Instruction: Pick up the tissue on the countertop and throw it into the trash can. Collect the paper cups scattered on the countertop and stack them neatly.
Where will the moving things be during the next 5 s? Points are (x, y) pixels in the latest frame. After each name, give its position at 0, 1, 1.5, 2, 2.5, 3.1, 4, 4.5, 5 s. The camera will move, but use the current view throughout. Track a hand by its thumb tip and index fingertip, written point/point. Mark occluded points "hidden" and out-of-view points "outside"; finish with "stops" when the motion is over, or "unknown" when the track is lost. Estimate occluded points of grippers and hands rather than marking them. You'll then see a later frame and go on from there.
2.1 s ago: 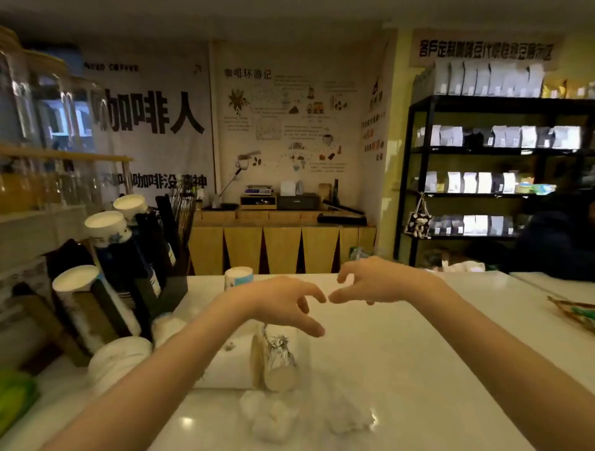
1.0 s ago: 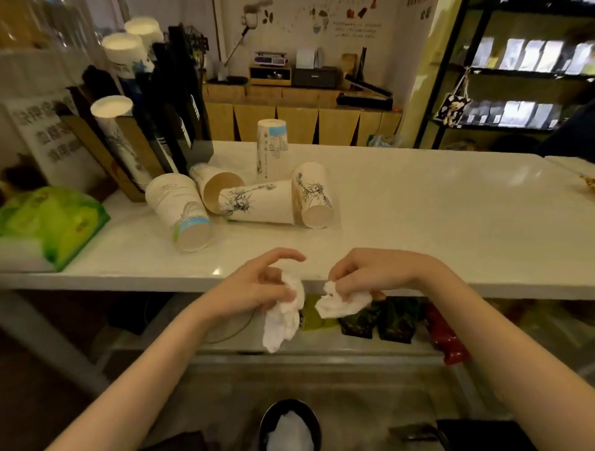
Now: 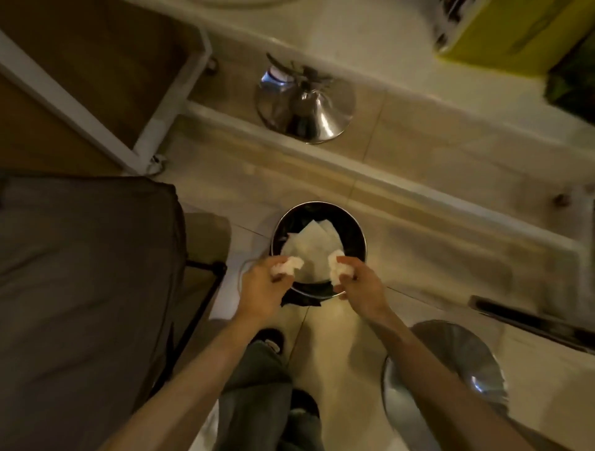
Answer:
crumpled white tissue: (289, 267) (351, 308) hidden hidden hidden hidden hidden hidden hidden
crumpled white tissue: (338, 268) (397, 297) hidden hidden hidden hidden hidden hidden hidden
left hand: (293, 274)/(290, 257) (374, 262)/(347, 178) unknown
right hand: (344, 273)/(338, 262) (403, 225)/(405, 148) unknown

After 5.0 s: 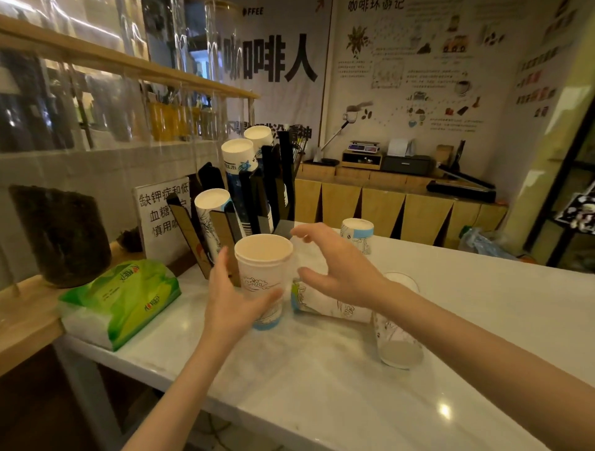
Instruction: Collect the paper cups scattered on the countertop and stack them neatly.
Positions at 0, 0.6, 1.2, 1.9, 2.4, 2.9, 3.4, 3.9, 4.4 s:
white paper cup with bridge drawing and blue base: (264, 284) (276, 285) (276, 285) (276, 285) (276, 285) (276, 289) (271, 292) (276, 287) (359, 230)
white paper cup with statue and bridge drawings: (332, 302) (337, 297) (332, 292) (298, 178) (264, 231) (268, 242) hidden hidden hidden
white paper cup with Statue of Liberty drawing: (397, 325) (397, 325) (412, 307) (406, 284) (377, 278) (364, 170) (277, 223) (284, 234) hidden
left hand: (281, 289)/(229, 242) (356, 312)/(351, 258) (359, 319)/(347, 273) (323, 176)/(282, 138) (288, 238)/(248, 198) (295, 256)/(259, 230) (291, 256)/(252, 226) (291, 260)/(260, 213) (339, 190)/(325, 183)
right hand: (296, 265)/(288, 229) (387, 264)/(415, 261) (388, 267)/(405, 267) (386, 249)/(393, 232) (362, 247)/(369, 223) (347, 143)/(362, 119) (255, 231)/(268, 190) (269, 256)/(277, 212) (356, 253)/(355, 211)

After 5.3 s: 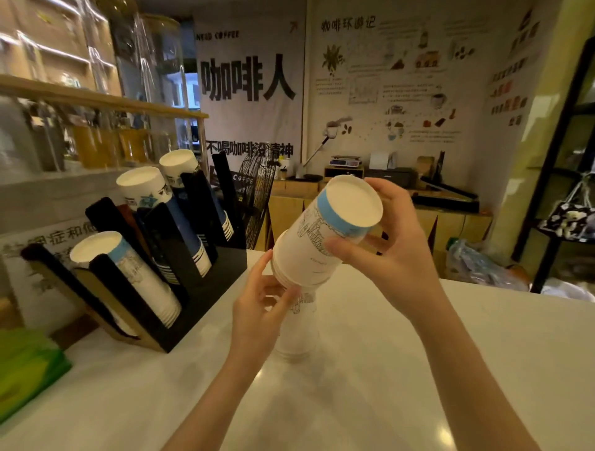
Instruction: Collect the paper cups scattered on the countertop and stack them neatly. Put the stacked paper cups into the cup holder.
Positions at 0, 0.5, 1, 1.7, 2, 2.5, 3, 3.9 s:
white paper cup with bridge drawing and blue base: (325, 231) (305, 250) (293, 268) (294, 284) (293, 283) (242, 207) outside (17, 252)
short stack of white paper cups with blue base: (297, 325) (297, 325) (297, 325) (306, 341) (305, 338) (189, 279) outside hidden
left hand: (300, 286)/(276, 246) (307, 306)/(271, 263) (303, 314)/(263, 280) (317, 354)/(277, 299) (316, 353)/(278, 298) (257, 300)/(212, 231) (90, 227)/(37, 152) (96, 250)/(70, 204)
right hand: (327, 245)/(356, 181) (303, 249)/(336, 202) (287, 255)/(309, 215) (281, 274)/(302, 238) (275, 285)/(303, 236) (234, 225)/(286, 159) (42, 145)/(117, 58) (42, 248)/(77, 198)

